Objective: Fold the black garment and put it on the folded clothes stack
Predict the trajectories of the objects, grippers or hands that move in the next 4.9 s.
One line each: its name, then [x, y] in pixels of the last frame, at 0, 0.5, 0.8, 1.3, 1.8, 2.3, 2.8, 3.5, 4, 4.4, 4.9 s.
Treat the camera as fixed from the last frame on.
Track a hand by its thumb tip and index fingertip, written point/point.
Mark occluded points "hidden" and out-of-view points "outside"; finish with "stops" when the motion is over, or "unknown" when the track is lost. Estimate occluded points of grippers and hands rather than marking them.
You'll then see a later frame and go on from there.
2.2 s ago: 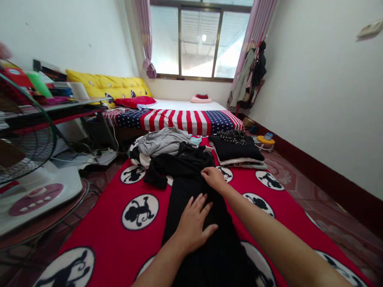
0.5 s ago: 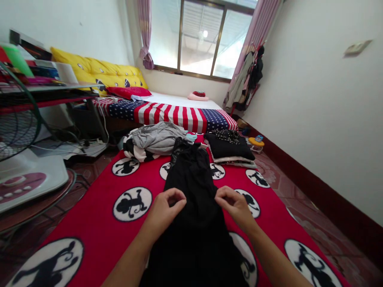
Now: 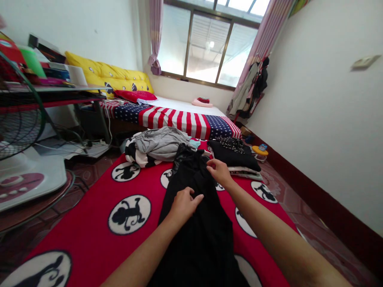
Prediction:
black garment: [197, 215] [197, 201] [196, 200] [196, 206] [191, 227] [193, 227] [197, 217] [198, 206] [193, 202] [192, 197] [190, 197]
left hand: [201, 195]/[196, 194] [190, 183]/[188, 185] [186, 180]/[181, 177] [183, 179]/[182, 173] [187, 185]/[178, 173] [190, 237]/[193, 225] [202, 190]/[203, 176] [195, 188]/[194, 176] [175, 177]/[176, 178] [171, 180]/[172, 180] [167, 178]/[166, 176]

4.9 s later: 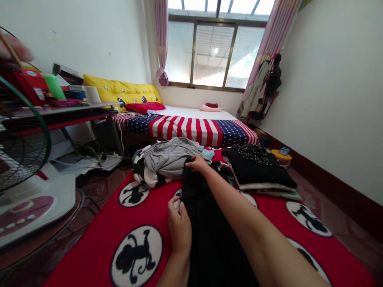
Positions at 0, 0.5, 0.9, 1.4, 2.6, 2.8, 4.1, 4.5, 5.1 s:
black garment: [209, 227] [212, 234] [212, 233] [215, 245] [218, 281] [217, 275] [218, 280] [219, 265] [220, 244]
left hand: [181, 203]/[180, 199] [182, 203]/[181, 197] [183, 202]/[179, 197] [188, 205]/[190, 191] outside outside outside outside [198, 221]/[191, 208]
right hand: [190, 165]/[192, 159] [190, 171]/[191, 172] [188, 174]/[188, 172] [192, 189]/[187, 184] [242, 261]/[242, 246] [248, 278]/[244, 262] outside outside [249, 221]/[242, 206]

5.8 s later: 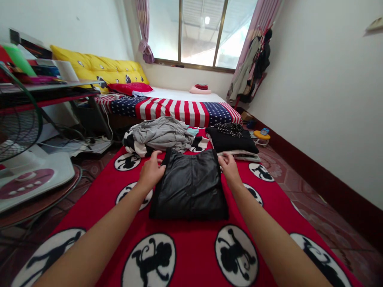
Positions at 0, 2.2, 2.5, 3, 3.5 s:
black garment: [190, 185] [190, 186] [198, 125] [192, 177] [194, 180]
right hand: [216, 157]/[219, 152] [208, 162]/[208, 159] [228, 125]/[233, 112] [232, 205]/[219, 195] [198, 166]/[201, 156]

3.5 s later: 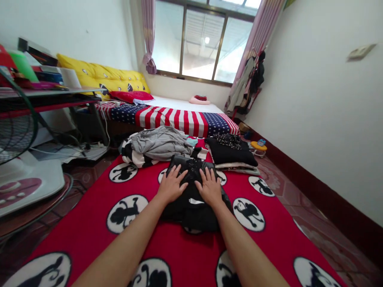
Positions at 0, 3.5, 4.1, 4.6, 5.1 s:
black garment: [193, 191] [232, 145] stops
gray printed sweatshirt: [160, 142] [160, 142] [160, 142] [160, 142] [169, 142]
left hand: [188, 181]/[189, 168] [183, 217]/[196, 207] [188, 215]/[191, 208] [162, 163]/[164, 151] [166, 158]/[168, 158]
right hand: [197, 177]/[201, 165] [222, 148]/[226, 146] [203, 183]/[205, 176] [209, 182]/[205, 181] [211, 176]/[208, 176]

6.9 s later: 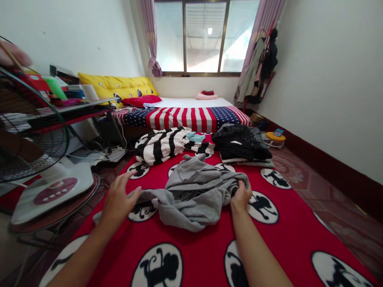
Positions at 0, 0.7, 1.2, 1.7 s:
gray printed sweatshirt: [193, 191] [195, 184] [192, 185] [191, 221]
left hand: [142, 188]/[140, 176] [161, 151]/[162, 148] [185, 209]/[185, 196] outside

